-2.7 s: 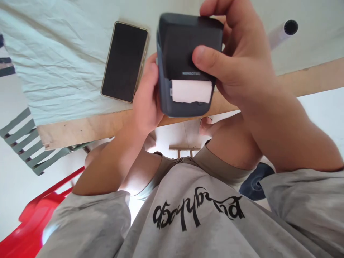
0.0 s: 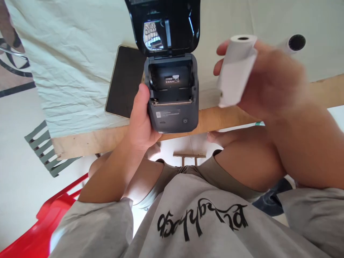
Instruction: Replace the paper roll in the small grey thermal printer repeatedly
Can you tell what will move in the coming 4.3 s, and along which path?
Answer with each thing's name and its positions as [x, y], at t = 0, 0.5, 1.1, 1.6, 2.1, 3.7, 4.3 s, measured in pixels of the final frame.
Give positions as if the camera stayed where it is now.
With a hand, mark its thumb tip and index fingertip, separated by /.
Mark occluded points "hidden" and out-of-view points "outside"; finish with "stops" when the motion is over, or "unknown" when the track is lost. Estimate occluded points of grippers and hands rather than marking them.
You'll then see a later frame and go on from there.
small grey thermal printer: [173, 90] [180, 94] [183, 94] [181, 94] [176, 99] [185, 97] [182, 99]
white paper roll with narrow core: [238, 68] [230, 69] [222, 69] [222, 69] hidden hidden hidden
white paper roll with wide black core: [292, 46] [292, 46] [286, 46] [286, 43] [183, 83] [188, 124] [182, 132]
left hand: [124, 79]/[172, 84] [157, 82]/[176, 81] [153, 85]/[173, 78] [153, 84]/[175, 83] [154, 86]/[169, 80] [177, 119]/[169, 79] [168, 105]/[171, 83]
right hand: [232, 69]/[219, 52] [208, 84]/[217, 68] [263, 70]/[285, 28] [266, 62]/[279, 12] [194, 93]/[171, 71] [228, 61]/[213, 48] [181, 111]/[179, 78]

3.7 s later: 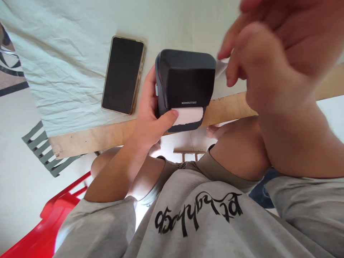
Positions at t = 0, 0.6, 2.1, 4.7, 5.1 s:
small grey thermal printer: [184, 89] [182, 90] [176, 89] [180, 89] [183, 89]
white paper roll with wide black core: [188, 115] [184, 121] [181, 120] [317, 3] [272, 38]
left hand: [176, 112]/[167, 69] [167, 97]/[169, 74] [140, 73]/[168, 74] [157, 75]/[169, 79] [164, 76]/[173, 75]
right hand: [230, 45]/[213, 31] [180, 102]/[178, 68] [183, 105]/[172, 66] outside/[326, 2] [255, 57]/[269, 31]

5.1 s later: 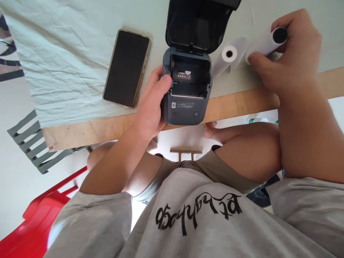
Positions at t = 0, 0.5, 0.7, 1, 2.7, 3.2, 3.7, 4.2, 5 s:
small grey thermal printer: [187, 83] [187, 81] [187, 82] [187, 84] [180, 85] [182, 86] [185, 86] [187, 90] [189, 91]
white paper roll with narrow core: [225, 59] [224, 59] [227, 55] [230, 58] [203, 66] [190, 77] [187, 75] [191, 80] [196, 80]
white paper roll with wide black core: [267, 44] [276, 42] stops
left hand: [169, 69]/[178, 70] [169, 69]/[176, 66] [168, 71]/[174, 67] [168, 72]/[173, 67] [167, 75]/[172, 69] [169, 74]/[172, 69] [169, 74]/[172, 66] [169, 80]/[175, 68] [175, 78]/[176, 71]
right hand: [252, 60]/[265, 37] [218, 75]/[223, 49] [217, 72]/[222, 43] [224, 75]/[238, 49] [196, 88]/[186, 30] [194, 73]/[189, 77] [200, 79]/[195, 72] [195, 87]/[186, 72] [196, 86]/[191, 70]

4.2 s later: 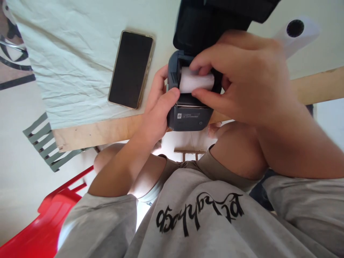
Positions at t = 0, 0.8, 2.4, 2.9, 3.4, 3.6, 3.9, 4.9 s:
white paper roll with narrow core: [196, 80] [201, 81] [199, 115] [197, 118] [196, 114] [196, 116] [195, 115] [196, 112]
left hand: [174, 81]/[180, 68] [180, 79]/[181, 71] [188, 106]/[183, 68] [179, 90]/[187, 71] [171, 72]/[186, 76] [165, 72]/[182, 78] [164, 72]/[184, 74] [173, 76]/[185, 72]

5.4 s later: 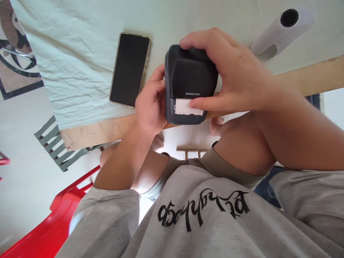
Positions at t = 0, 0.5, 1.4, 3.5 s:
small grey thermal printer: [189, 84] [189, 80] [182, 79] [184, 83]
white paper roll with narrow core: [187, 107] [192, 80] [261, 48] [233, 52]
white paper roll with wide black core: [278, 32] hidden hidden [199, 51]
left hand: [172, 78]/[178, 71] [172, 69]/[180, 65] [163, 67]/[174, 64] [164, 82]/[173, 65]
right hand: [188, 103]/[173, 54] [237, 7]/[221, 26] unknown

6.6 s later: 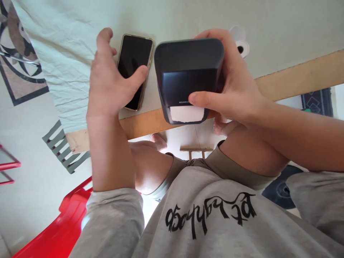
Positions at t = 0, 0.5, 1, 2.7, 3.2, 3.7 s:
small grey thermal printer: [188, 80] [192, 74] [193, 74] [184, 89] [189, 87] [189, 88]
white paper roll with wide black core: [187, 113] [189, 109] [189, 109] [181, 121] [186, 114] [190, 95]
left hand: [139, 81]/[107, 32] [104, 90]/[111, 92] [120, 83]/[118, 77] [157, 84]/[167, 89] [151, 84]/[172, 84] [159, 90]/[177, 84]
right hand: [185, 106]/[194, 46] [189, 98]/[197, 45] [189, 99]/[200, 45] [185, 117]/[181, 48] unknown

